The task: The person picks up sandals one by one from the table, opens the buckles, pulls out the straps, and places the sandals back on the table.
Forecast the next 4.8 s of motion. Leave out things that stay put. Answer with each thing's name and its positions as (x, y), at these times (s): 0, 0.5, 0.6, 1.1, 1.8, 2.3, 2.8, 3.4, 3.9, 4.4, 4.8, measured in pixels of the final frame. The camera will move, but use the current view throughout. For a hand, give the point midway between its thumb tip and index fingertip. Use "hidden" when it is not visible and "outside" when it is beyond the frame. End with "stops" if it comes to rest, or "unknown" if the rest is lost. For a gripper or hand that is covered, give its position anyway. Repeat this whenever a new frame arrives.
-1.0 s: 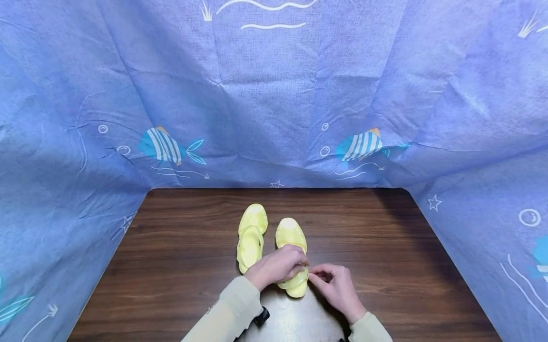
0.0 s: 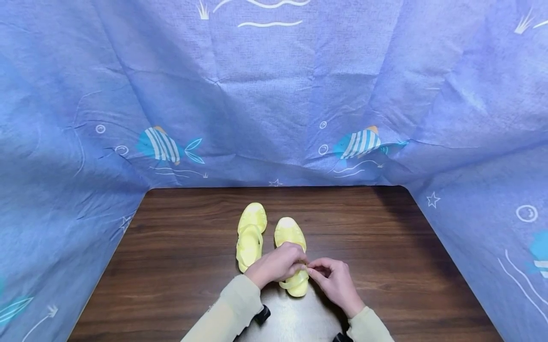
left hand: (307, 270) (307, 270) (307, 270) (308, 272) (308, 271) (308, 271) (306, 268) (310, 266) (309, 259) (297, 264) (301, 263)
right hand: (308, 272) (310, 276) (310, 276) (309, 274) (309, 274) (308, 272) (306, 272) (307, 271) (315, 262) (303, 266) (301, 266)

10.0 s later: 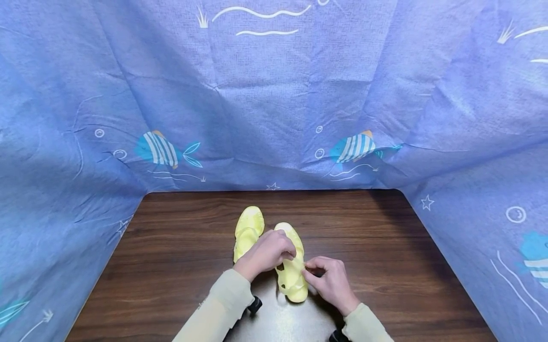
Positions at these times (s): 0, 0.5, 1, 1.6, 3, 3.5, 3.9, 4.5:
yellow sandal: (291, 262) (291, 262) (290, 262) (290, 263) (289, 261) (289, 260) (287, 255) (285, 242)
left hand: (293, 261) (291, 270) (297, 279) (303, 271) (286, 285) (284, 282) (280, 275) (279, 260)
right hand: (304, 272) (304, 271) (304, 272) (303, 270) (299, 289) (300, 286) (296, 278) (294, 264)

